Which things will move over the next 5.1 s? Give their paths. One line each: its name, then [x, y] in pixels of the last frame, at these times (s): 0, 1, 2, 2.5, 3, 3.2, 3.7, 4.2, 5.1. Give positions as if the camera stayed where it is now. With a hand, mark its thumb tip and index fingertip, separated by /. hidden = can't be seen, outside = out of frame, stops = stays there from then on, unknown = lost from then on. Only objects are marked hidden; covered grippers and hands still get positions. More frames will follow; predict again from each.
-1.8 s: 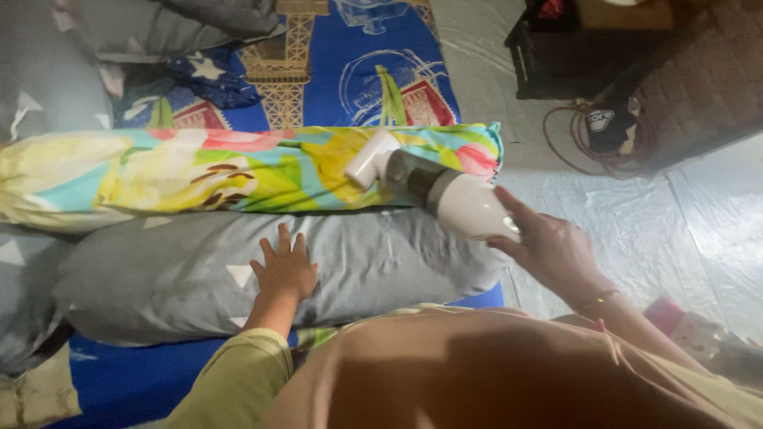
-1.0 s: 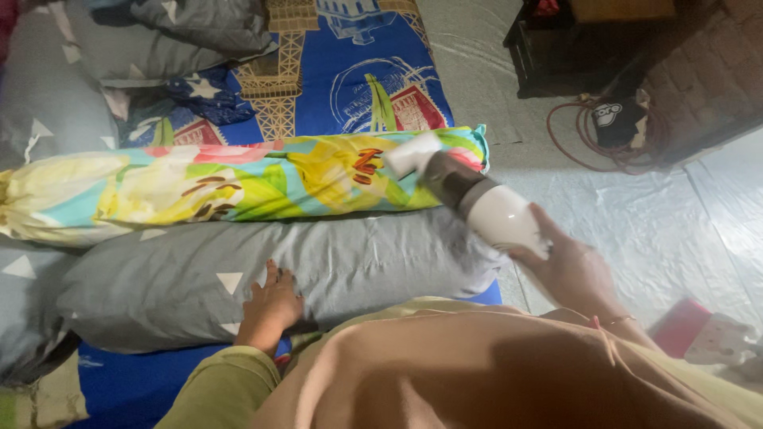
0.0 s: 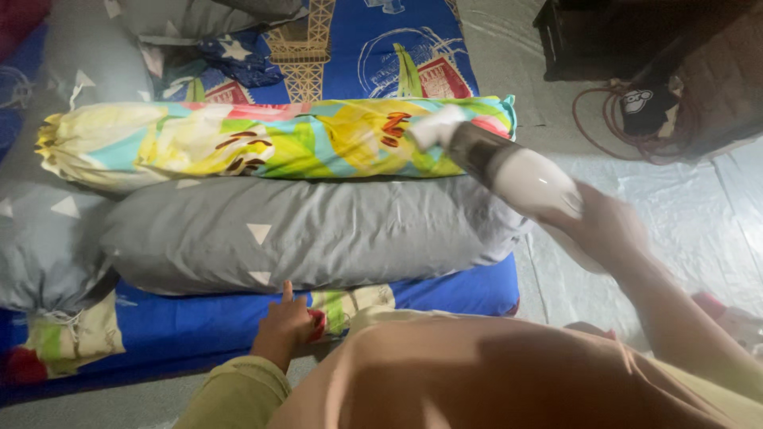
white handheld vacuum cleaner: [510, 168] [570, 138] [590, 132] [499, 174] [553, 160] [566, 126] [559, 107] [592, 60] [562, 130]
colorful floral bolster pillow: [280, 141] [280, 141] [280, 141] [280, 141] [280, 141] [280, 141] [279, 143] [279, 132] [307, 141]
left hand: [316, 319]/[306, 302] [395, 336]/[375, 324] [395, 359]/[375, 346] [367, 338]/[353, 328] [402, 310]/[383, 300] [417, 263]/[398, 251] [464, 147]/[460, 133] [469, 68]/[467, 67] [415, 239]/[416, 242]
right hand: [536, 216]/[570, 180] [613, 177]/[623, 146] [621, 175]/[642, 163] [535, 217]/[543, 185] [595, 200]/[602, 154] [597, 170]/[614, 141] [591, 147]/[601, 124] [606, 114]/[623, 107] [600, 172]/[613, 123]

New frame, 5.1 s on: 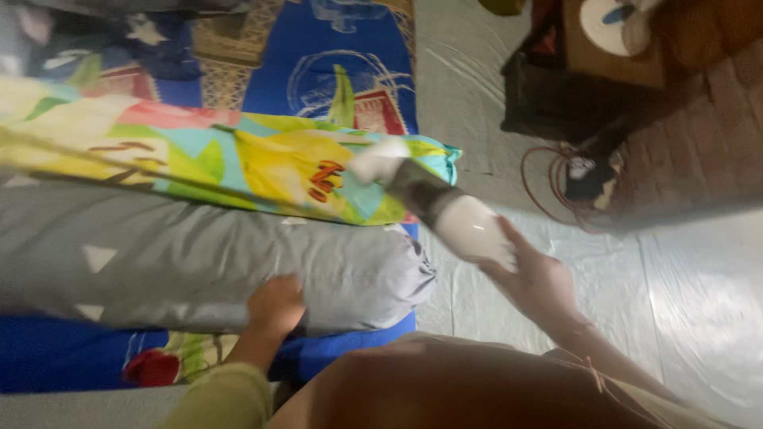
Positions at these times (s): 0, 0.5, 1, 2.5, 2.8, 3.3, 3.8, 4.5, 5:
white handheld vacuum cleaner: [451, 211] [345, 199] [371, 201] [388, 191] [341, 193] [237, 196] [57, 155] [16, 141] [63, 152]
left hand: [293, 291]/[296, 293] [258, 348]/[257, 347] [145, 368]/[140, 362] [177, 324]/[172, 322] [142, 215]/[144, 201] [53, 163]/[71, 142] outside outside outside
right hand: [478, 267]/[502, 215] [385, 243]/[398, 189] [385, 256]/[419, 204] [410, 244]/[443, 194] [362, 254]/[393, 208] [241, 250]/[299, 208] [79, 207]/[129, 155] [44, 191]/[85, 134] [76, 196]/[119, 138]

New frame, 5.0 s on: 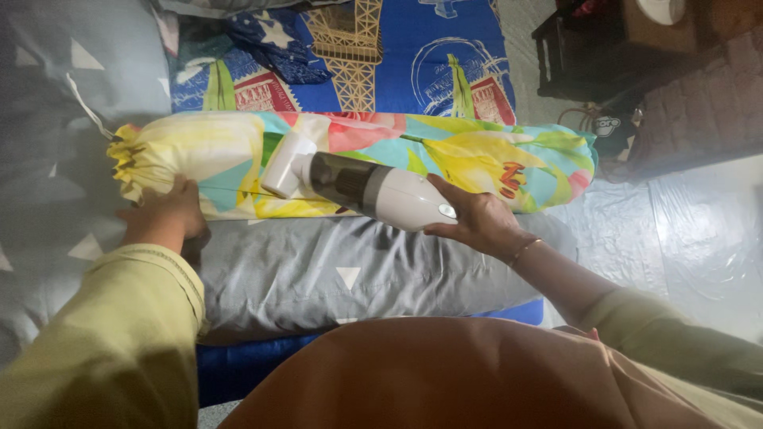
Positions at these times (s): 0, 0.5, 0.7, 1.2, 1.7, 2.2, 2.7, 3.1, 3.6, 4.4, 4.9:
white handheld vacuum cleaner: [384, 193] [359, 186] [393, 198] [353, 187] [386, 192] [488, 201] [498, 215] [532, 227] [562, 238] [626, 245] [645, 227]
left hand: [198, 239]/[190, 180] [199, 243]/[188, 183] [201, 245]/[186, 184] [188, 241]/[179, 207] [230, 220]/[232, 184] [228, 214]/[231, 187] [227, 228]/[229, 191] [254, 244]/[251, 215] [306, 279]/[288, 251] [389, 311]/[367, 293] [404, 330]/[385, 316]
right hand: [424, 232]/[431, 174] [409, 226]/[413, 167] [433, 237]/[438, 179] [403, 225]/[407, 166] [433, 233]/[442, 178] [510, 244]/[530, 205] [514, 260]/[547, 223] [543, 278]/[583, 241] [573, 292]/[610, 257] [642, 290]/[671, 258] [653, 270]/[676, 242]

